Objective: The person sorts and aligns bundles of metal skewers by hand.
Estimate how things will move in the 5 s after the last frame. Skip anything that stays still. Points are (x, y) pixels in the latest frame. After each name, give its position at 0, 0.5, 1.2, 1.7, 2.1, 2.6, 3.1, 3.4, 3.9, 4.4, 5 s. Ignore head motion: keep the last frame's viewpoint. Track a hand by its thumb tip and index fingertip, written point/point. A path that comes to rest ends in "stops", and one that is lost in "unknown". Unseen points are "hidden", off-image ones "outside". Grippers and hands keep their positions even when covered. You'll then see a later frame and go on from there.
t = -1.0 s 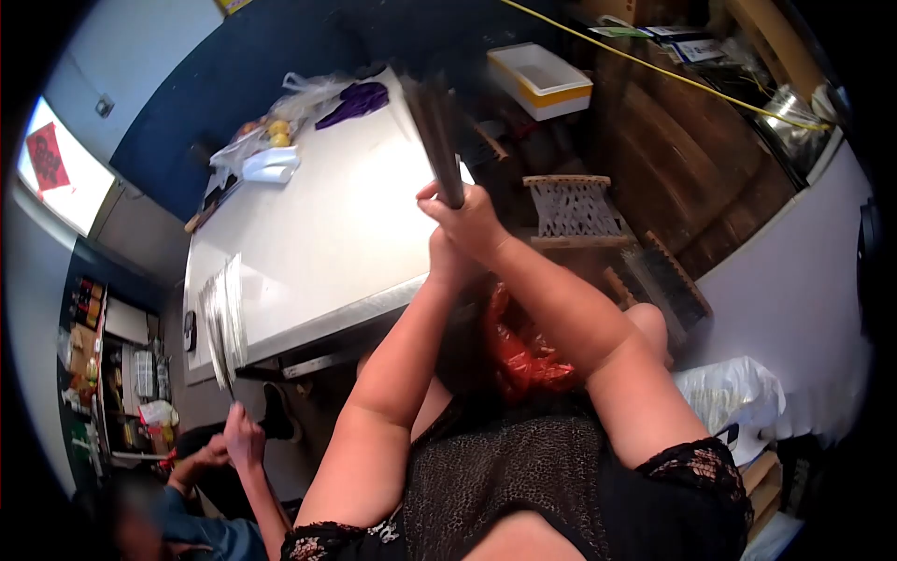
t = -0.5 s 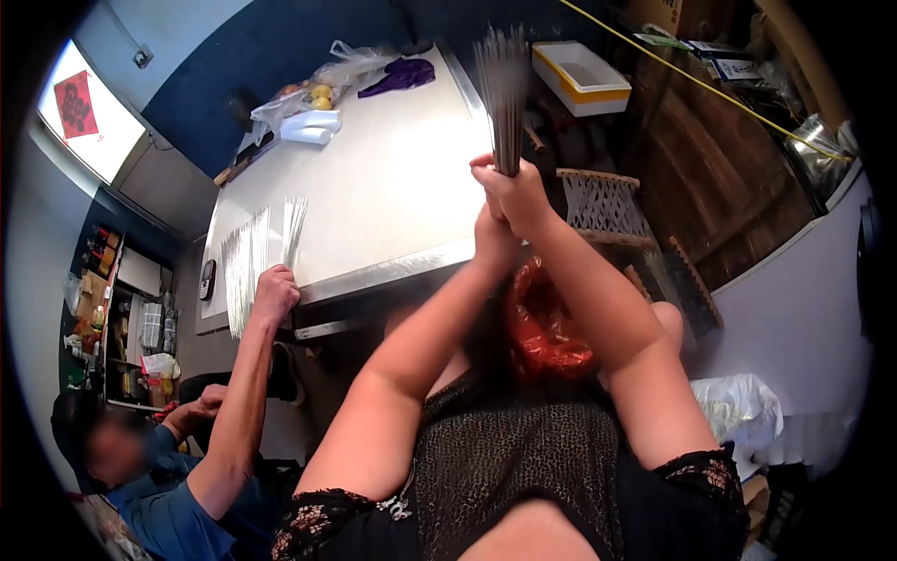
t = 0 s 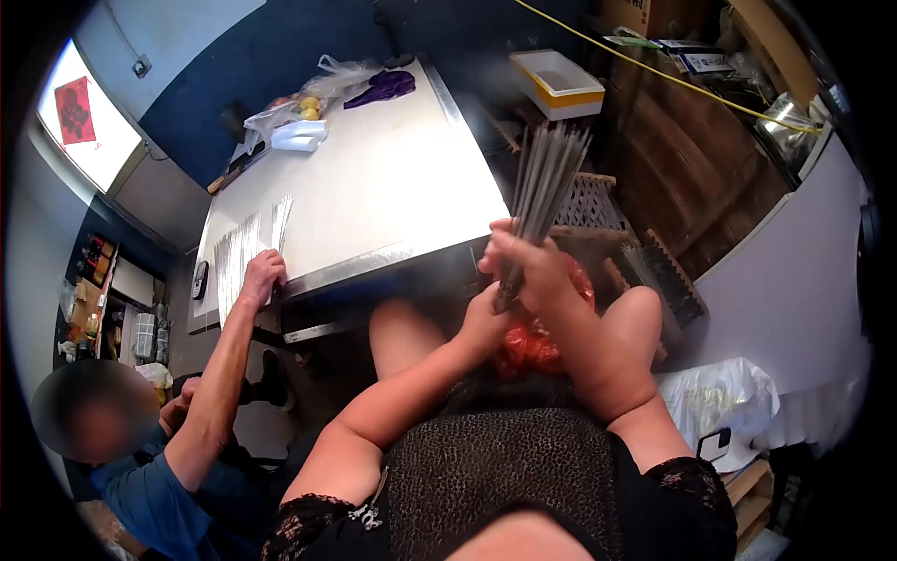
bundle of metal skewers: (537, 210) (595, 245) (563, 240) (581, 228) (482, 107) (470, 120) (470, 208) (448, 186) (432, 172) stops
left hand: (522, 302)/(520, 296) (573, 359)/(574, 359) (553, 326)/(547, 320) (556, 322)/(555, 309) (506, 196)/(504, 177) (488, 201)/(486, 182) (497, 281)/(493, 286) (472, 234)/(467, 248) (456, 194)/(453, 199) stops
right hand: (498, 237)/(495, 235) (570, 274)/(561, 278) (525, 280)/(522, 270) (536, 260)/(531, 250) (462, 147)/(461, 140) (444, 152)/(441, 147) (484, 254)/(475, 246) (428, 352)/(410, 329) (315, 514)/(308, 486) (317, 472)/(331, 449) (314, 485)/(319, 467)

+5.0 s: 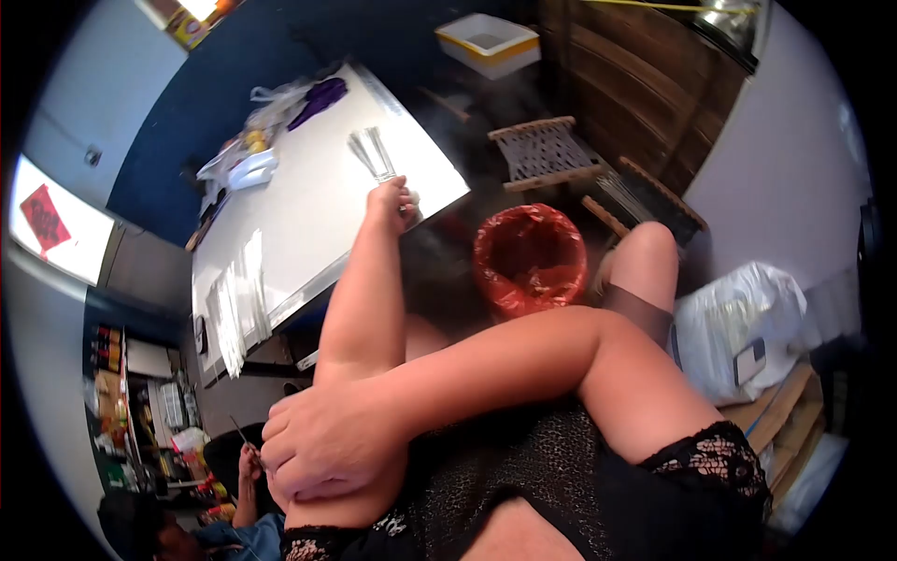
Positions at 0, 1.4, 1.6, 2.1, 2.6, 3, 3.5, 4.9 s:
right hand: (306, 496)/(308, 477) (314, 476)/(314, 460) (318, 475)/(322, 454) (321, 450)/(324, 424) (317, 375)/(332, 357) (324, 309)/(341, 305) (333, 280)/(350, 278) (404, 313)/(389, 297)

